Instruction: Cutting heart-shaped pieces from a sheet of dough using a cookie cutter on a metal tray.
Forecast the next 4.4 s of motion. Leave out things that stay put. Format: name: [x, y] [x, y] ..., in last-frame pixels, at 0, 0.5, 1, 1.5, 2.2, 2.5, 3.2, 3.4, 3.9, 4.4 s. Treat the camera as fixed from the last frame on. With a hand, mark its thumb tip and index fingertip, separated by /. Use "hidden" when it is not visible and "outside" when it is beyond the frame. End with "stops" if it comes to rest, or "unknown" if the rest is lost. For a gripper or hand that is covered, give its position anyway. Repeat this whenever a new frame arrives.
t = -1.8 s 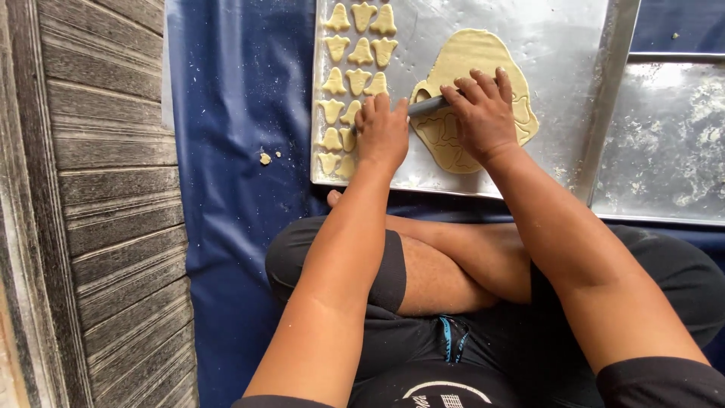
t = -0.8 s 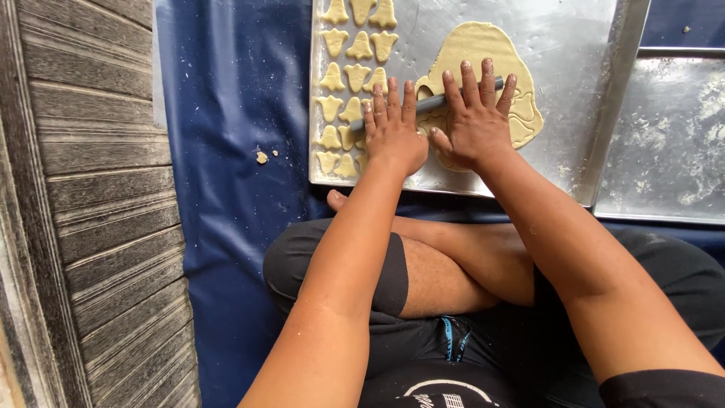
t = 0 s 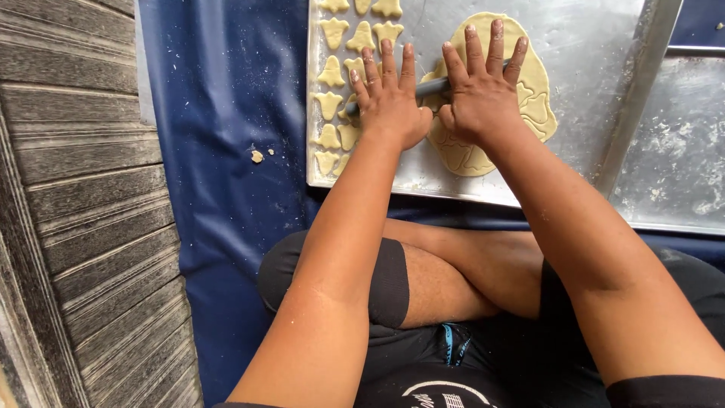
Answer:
gray rolling pin: [428, 87] [430, 93] [433, 112] [429, 99] [433, 108] [430, 108] [422, 79] [401, 34] [375, 50] [348, 59]
bell-shaped metal cookie cutter: [430, 98] [430, 98] [430, 98] [430, 98] [430, 98] [430, 98] [430, 98] [432, 103] [470, 87] [510, 71]
left hand: [418, 110]/[403, 48] [414, 123]/[406, 57] [420, 153]/[413, 91] [420, 127]/[407, 65] [421, 150]/[416, 88] [420, 143]/[408, 87] [409, 91]/[397, 84] [398, 65]/[381, 57] [386, 80]/[386, 60] [347, 69]/[369, 46]
right hand: [451, 108]/[453, 43] [453, 113]/[450, 55] [458, 152]/[455, 88] [455, 121]/[449, 61] [459, 144]/[453, 83] [457, 143]/[449, 83] [471, 84]/[477, 41] [426, 117]/[437, 92] [434, 114]/[439, 108] [494, 80]/[515, 56]

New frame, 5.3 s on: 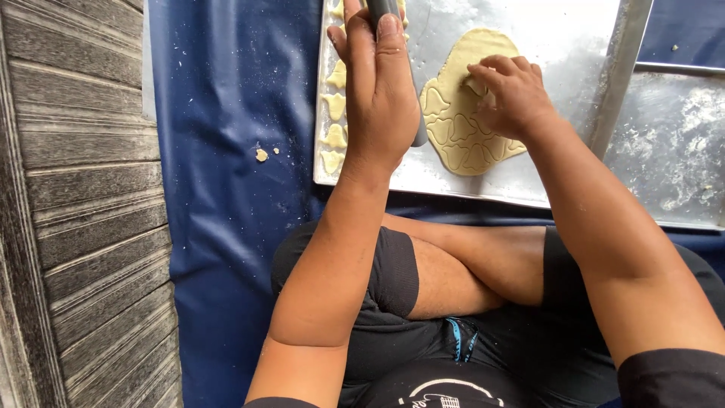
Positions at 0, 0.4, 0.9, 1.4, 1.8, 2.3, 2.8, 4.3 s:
gray rolling pin: [390, 23] [388, 25] [387, 24] [384, 19] [382, 15] [389, 15] [454, 82] [453, 98]
bell-shaped metal cookie cutter: [476, 86] [455, 94] [456, 94] [457, 88] stops
left hand: [385, 34]/[402, 10] [387, 33]/[399, 3] [385, 32]/[400, 6] [385, 32]/[401, 10] [384, 31]/outside [393, 41]/[405, 17] [435, 104]/[427, 91] [439, 130]/[437, 81]
right hand: [489, 108]/[471, 66] [465, 113]/[458, 79] [474, 113]/[461, 74] [461, 53]/[464, 25] [430, 60]/[449, 24] [408, 66]/[419, 19] [519, 73]/[520, 29] [459, 129]/[488, 68]

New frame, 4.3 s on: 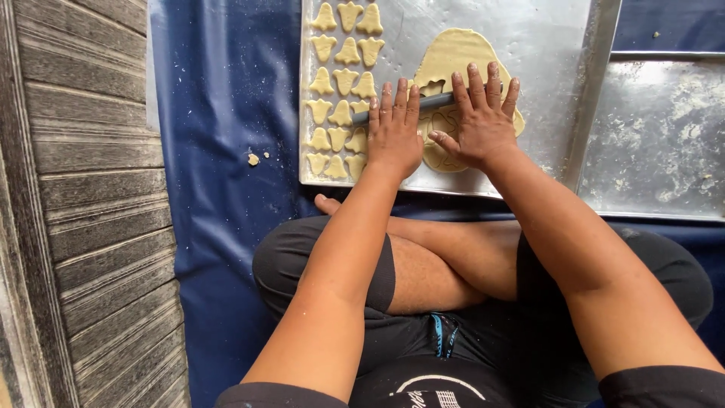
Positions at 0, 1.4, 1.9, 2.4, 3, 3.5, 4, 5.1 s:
gray rolling pin: [427, 103] [427, 95] [428, 104] [427, 91] [426, 85] [423, 105] [341, 60] [322, 32]
bell-shaped metal cookie cutter: [433, 93] [433, 93] [433, 93] [433, 93] [433, 93] [433, 93] [440, 96] [483, 97]
left hand: [417, 134]/[411, 87] [416, 124]/[408, 68] [420, 143]/[412, 90] [422, 111]/[405, 60] [422, 104]/[408, 52] [402, 112]/[399, 100] [363, 89]/[351, 70] [328, 42]/[325, 16]
right hand: [433, 133]/[459, 73] [455, 117]/[455, 59] [456, 142]/[459, 83] [451, 109]/[455, 53] [450, 102]/[450, 49] [465, 117]/[484, 58] [452, 103]/[434, 85] [481, 109]/[477, 79]

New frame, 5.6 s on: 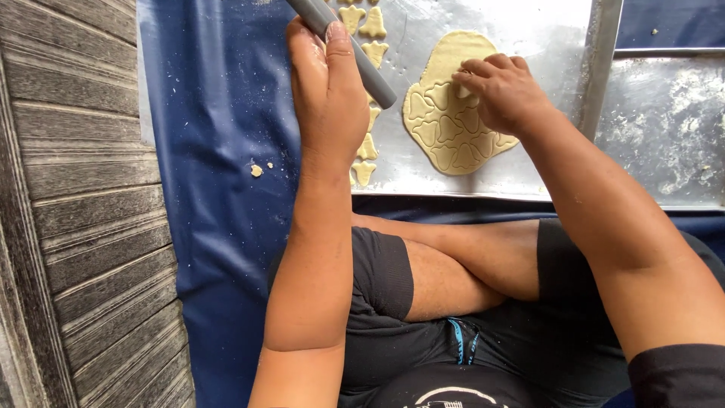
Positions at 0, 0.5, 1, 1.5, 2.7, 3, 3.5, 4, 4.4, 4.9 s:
gray rolling pin: [328, 28] [327, 26] [322, 28] [325, 30] [329, 34] [328, 36] [443, 73] [452, 102] stops
left hand: [336, 37]/[331, 10] [337, 34]/[331, 10] [329, 35]/[323, 9] [333, 35]/[325, 9] [336, 34]/[330, 6] [331, 33]/[330, 9] [420, 98]/[415, 86] [425, 118]/[433, 105] [429, 113]/[432, 103] [433, 123]/[430, 84]
right hand: [488, 94]/[455, 74] [470, 100]/[466, 68] [458, 106]/[468, 75] [449, 104]/[466, 77] [468, 105]/[472, 88] [472, 108]/[477, 79] [540, 57]/[556, 20] [488, 100]/[477, 81] [483, 102]/[475, 73] [454, 128]/[477, 68]

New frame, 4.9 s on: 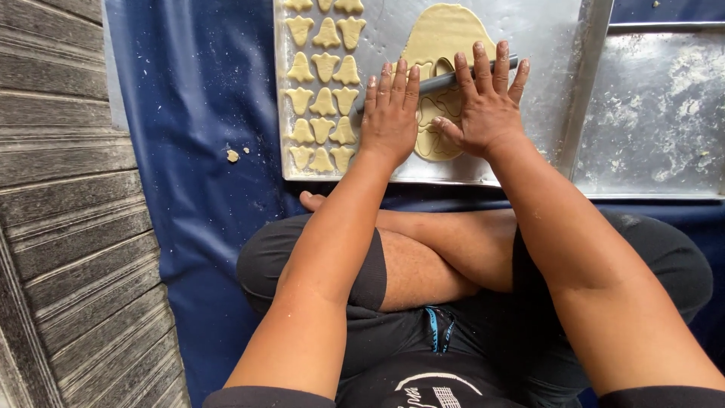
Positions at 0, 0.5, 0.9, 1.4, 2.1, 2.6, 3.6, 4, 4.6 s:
gray rolling pin: [436, 83] [433, 81] [434, 75] [437, 66] [436, 89] [436, 82] [436, 73] [439, 92] [319, 41]
left hand: [416, 111]/[412, 69] [419, 122]/[406, 65] [416, 104]/[401, 51] [419, 83]/[401, 32] [422, 122]/[409, 69] [422, 110]/[405, 57] [425, 110]/[406, 56] [421, 106]/[410, 88] [331, 80]/[318, 63]
right hand: [436, 119]/[462, 52] [430, 118]/[458, 52] [436, 112]/[455, 40] [427, 100]/[455, 25] [449, 143]/[461, 65] [457, 131]/[459, 54] [462, 131]/[461, 54] [481, 105]/[497, 35] [448, 88]/[465, 54]

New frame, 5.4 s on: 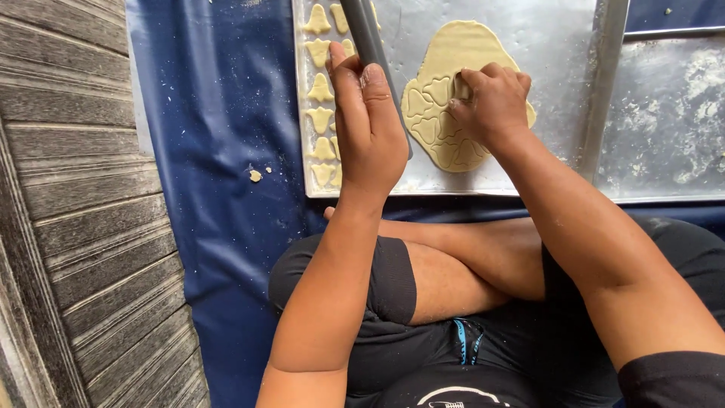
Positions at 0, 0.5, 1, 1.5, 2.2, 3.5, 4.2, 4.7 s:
gray rolling pin: [368, 45] [371, 58] [381, 58] [378, 52] [370, 55] [458, 99] stops
bell-shaped metal cookie cutter: [462, 87] [458, 96] [549, 89] [519, 72] [459, 94] stops
left hand: [375, 76]/[382, 62] [378, 90]/[383, 77] [384, 88]/[391, 71] [381, 84]/[389, 70] [373, 82]/[368, 59] [430, 109]/[434, 88] [436, 133]/[428, 81] [439, 135]/[429, 85]
right hand: [452, 102]/[461, 75] [462, 96]/[467, 93] [540, 99]/[558, 74] [508, 86]/[524, 51] [453, 108]/[457, 78] [494, 102]/[481, 83] [455, 144]/[478, 82] [455, 150]/[480, 88]

